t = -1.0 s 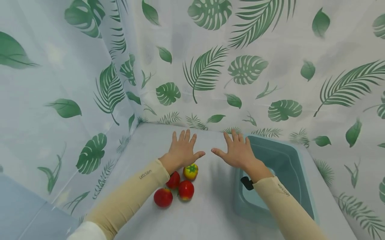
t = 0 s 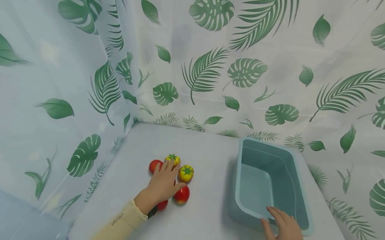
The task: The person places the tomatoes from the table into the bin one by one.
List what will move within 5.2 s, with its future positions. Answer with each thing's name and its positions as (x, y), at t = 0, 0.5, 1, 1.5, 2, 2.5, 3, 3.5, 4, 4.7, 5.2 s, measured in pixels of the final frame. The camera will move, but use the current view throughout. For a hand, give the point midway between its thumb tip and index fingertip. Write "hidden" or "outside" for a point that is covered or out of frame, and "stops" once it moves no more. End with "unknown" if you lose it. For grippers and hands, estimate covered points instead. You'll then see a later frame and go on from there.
red and yellow tomato: (182, 195) (182, 195) (184, 193) (186, 194) (195, 164) (221, 155) (252, 166) (264, 173) (257, 180) (269, 211) (269, 211)
left hand: (190, 174) (196, 199) (193, 195) (196, 194) (204, 163) (231, 153) (262, 164) (275, 171) (275, 171) (247, 159) (200, 165)

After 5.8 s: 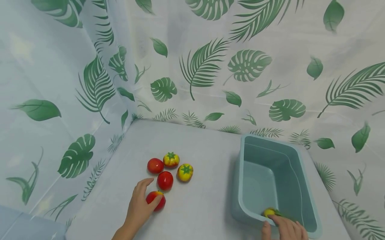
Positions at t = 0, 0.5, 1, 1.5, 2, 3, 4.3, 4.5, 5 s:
red and yellow tomato: (156, 201) (156, 201) (158, 201) (155, 193) (169, 177) (228, 168) (270, 178) (270, 178) (268, 185)
left hand: (165, 186) (164, 195) (166, 199) (164, 192) (177, 175) (230, 166) (271, 176) (271, 175) (258, 167)

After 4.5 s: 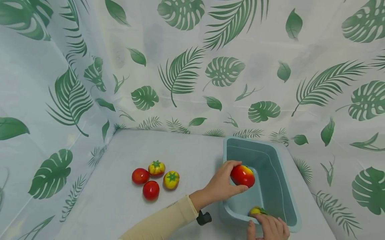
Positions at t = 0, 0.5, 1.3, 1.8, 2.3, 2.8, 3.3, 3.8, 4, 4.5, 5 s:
red tomato: (151, 191) (151, 191) (151, 191) (151, 191) (153, 190) (152, 183) (156, 171) (180, 156) (193, 156) (210, 157) (224, 159)
left hand: (251, 174) (239, 167) (191, 158) (162, 179) (164, 188) (163, 181) (167, 168) (190, 153) (202, 151) (220, 153) (233, 154)
right hand: (260, 216) (260, 214) (264, 199) (262, 199) (261, 201) stops

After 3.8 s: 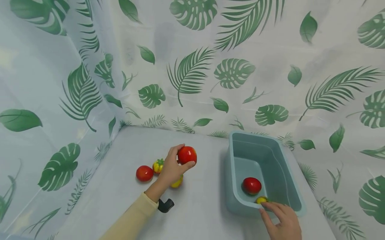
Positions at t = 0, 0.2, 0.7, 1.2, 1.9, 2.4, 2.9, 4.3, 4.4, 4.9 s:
red tomato: (187, 156) (200, 156) (218, 159) (231, 161) (249, 167) (242, 188) stops
left hand: (196, 153) (208, 152) (226, 155) (239, 156) (256, 162) (255, 163) (237, 157) (184, 179) stops

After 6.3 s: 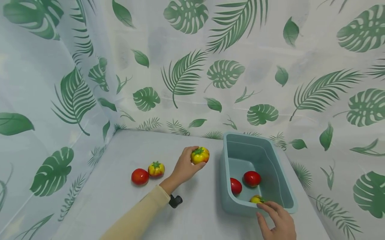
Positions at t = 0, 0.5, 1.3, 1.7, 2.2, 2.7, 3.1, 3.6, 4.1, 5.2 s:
yellow-topped tomato: (200, 156) (221, 152) (240, 160) (243, 196) stops
red tomato: (140, 177) (140, 177) (140, 177) (140, 177) (140, 177) (140, 177) (140, 177) (140, 177) (142, 174) (145, 164)
left hand: (208, 154) (229, 150) (248, 159) (247, 162) (223, 158) (181, 156) (168, 155) (152, 163) (152, 172) (154, 162)

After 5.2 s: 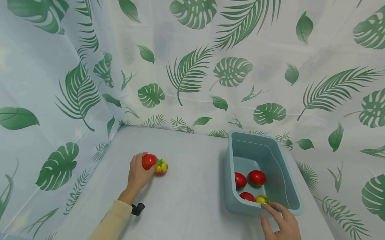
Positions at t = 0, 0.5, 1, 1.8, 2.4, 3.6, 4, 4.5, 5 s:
red tomato: (149, 162) (160, 152) (178, 144) (215, 141) (235, 145) (257, 164) stops
left hand: (158, 160) (168, 150) (187, 142) (223, 140) (243, 144) (254, 148) (225, 141) (186, 146) (172, 162)

